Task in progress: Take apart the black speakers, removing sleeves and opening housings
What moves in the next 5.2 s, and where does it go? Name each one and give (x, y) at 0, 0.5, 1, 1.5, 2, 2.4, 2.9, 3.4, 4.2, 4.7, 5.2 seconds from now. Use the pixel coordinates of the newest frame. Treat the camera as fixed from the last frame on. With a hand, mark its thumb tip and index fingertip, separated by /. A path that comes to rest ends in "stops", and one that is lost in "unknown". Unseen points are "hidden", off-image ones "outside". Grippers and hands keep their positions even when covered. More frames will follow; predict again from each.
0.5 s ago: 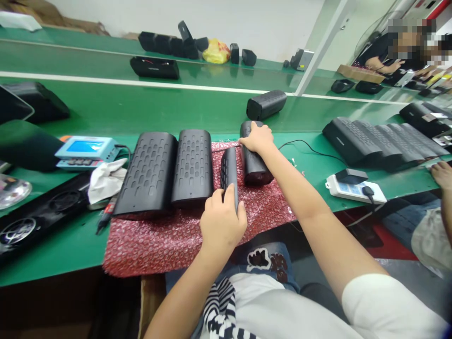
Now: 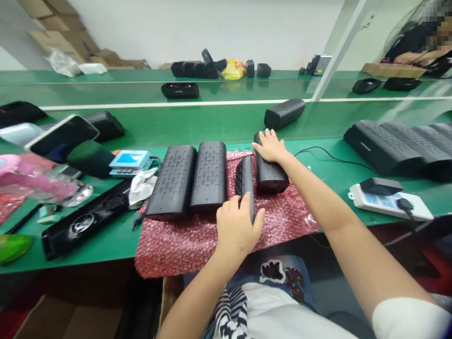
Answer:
black curved speaker cover: (244, 181) (247, 201) stops
black curved speaker cover: (270, 163) (269, 154) stops
black textured speaker: (172, 181) (177, 177) (161, 183) (162, 182) (160, 181) (162, 180) (160, 180) (160, 179) (160, 179) (160, 179) (163, 179)
black textured speaker: (210, 176) (209, 178) (195, 179) (195, 179) (196, 178) (196, 177) (197, 177) (196, 178) (196, 178) (196, 177) (200, 178)
left hand: (260, 209)/(249, 194) (187, 183)/(168, 176) (162, 186)/(148, 178) (166, 183)/(148, 178) (164, 181)/(147, 175) (164, 181)/(145, 177) (164, 181)/(145, 178) (162, 182)/(144, 178) (162, 181)/(145, 178) (162, 181)/(145, 178) (166, 181)/(148, 175)
right hand: (253, 143)/(260, 132) (228, 171)/(214, 164) (214, 176)/(190, 164) (212, 176)/(192, 171) (207, 176)/(185, 175) (206, 175)/(185, 175) (207, 174)/(185, 175) (206, 176)/(185, 175) (206, 176)/(185, 175) (207, 176)/(185, 175) (213, 173)/(192, 173)

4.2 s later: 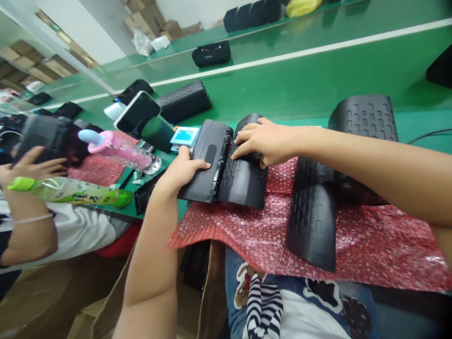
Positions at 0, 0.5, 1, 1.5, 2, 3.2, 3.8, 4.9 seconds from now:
black curved speaker cover: (364, 135) (364, 135) (364, 135) (364, 135) (369, 147) (364, 150) (349, 153) (360, 157)
black textured speaker: (207, 160) (207, 160) (210, 161) (226, 152) (224, 148) (224, 152) (225, 150) (219, 162)
black textured speaker: (244, 165) (244, 164) (248, 166) (266, 166) stops
black open speaker body: (362, 192) (362, 192) (362, 192) (362, 192) (358, 189) (360, 175) (343, 177) (356, 187)
left hand: (209, 163)/(194, 157) (209, 164)/(194, 158) (213, 164)/(196, 154) (237, 170)/(216, 152) (237, 165)/(214, 152) (236, 165)/(216, 153) (237, 167)/(217, 155) (225, 168)/(204, 153)
right hand: (257, 164)/(232, 160) (257, 164)/(232, 160) (265, 160)/(240, 158) (316, 148)/(294, 136) (385, 168)/(378, 155) (373, 185)/(385, 145) (355, 188)/(370, 166) (365, 185)/(388, 152)

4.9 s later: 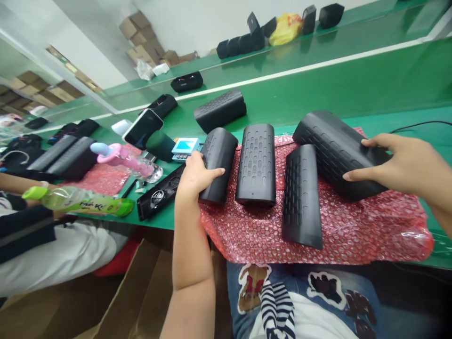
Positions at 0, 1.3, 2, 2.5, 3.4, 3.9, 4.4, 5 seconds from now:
black curved speaker cover: (338, 153) (341, 151) (354, 147) (361, 148) (379, 152) stops
black textured speaker: (218, 165) (222, 157) (221, 156) (220, 164) (195, 191) (276, 108) (316, 97) (300, 80)
black open speaker body: (339, 179) (343, 178) (350, 172) (354, 180) (364, 196) (364, 196) hidden hidden
left hand: (223, 170)/(204, 158) (235, 173)/(218, 161) (235, 173)/(219, 160) (231, 174)/(206, 149) (221, 220)/(142, 157) (296, 141)/(210, 69) (342, 127)/(261, 55) (311, 119)/(267, 46)
right hand: (345, 175)/(360, 147) (350, 170)/(362, 146) (366, 159)/(372, 143) unknown

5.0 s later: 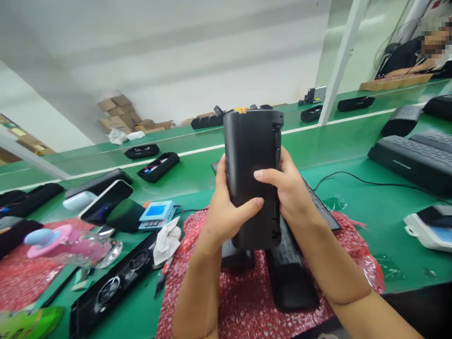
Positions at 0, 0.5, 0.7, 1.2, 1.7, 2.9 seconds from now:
black textured speaker: (253, 178) (257, 183) (259, 183) (263, 182) stops
left hand: (264, 200)/(231, 156) (261, 207)/(224, 157) stops
right hand: (254, 173)/(263, 145) (252, 177)/(258, 146) (252, 177)/(258, 145) (253, 178)/(259, 145) (254, 177)/(260, 145) (251, 180)/(255, 142)

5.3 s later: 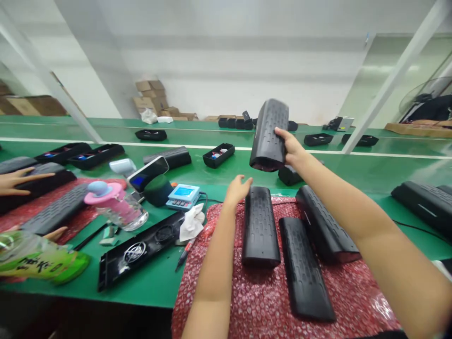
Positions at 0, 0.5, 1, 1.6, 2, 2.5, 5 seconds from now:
black textured speaker: (270, 135) (247, 165) (273, 165) stops
black textured speaker: (260, 226) (257, 230) (245, 213) (244, 218) (240, 217) (237, 216) (236, 216)
left hand: (252, 178)/(246, 177) (265, 194)/(254, 192) (233, 175)/(234, 175) (225, 179)/(228, 178) (214, 170)/(225, 174) (209, 172)/(227, 174) (215, 172)/(229, 175)
right hand: (274, 129)/(269, 138) (250, 156)/(251, 159) (250, 178)/(249, 177) (249, 219)/(250, 175) (246, 228)/(251, 178) (243, 226)/(249, 179) unknown

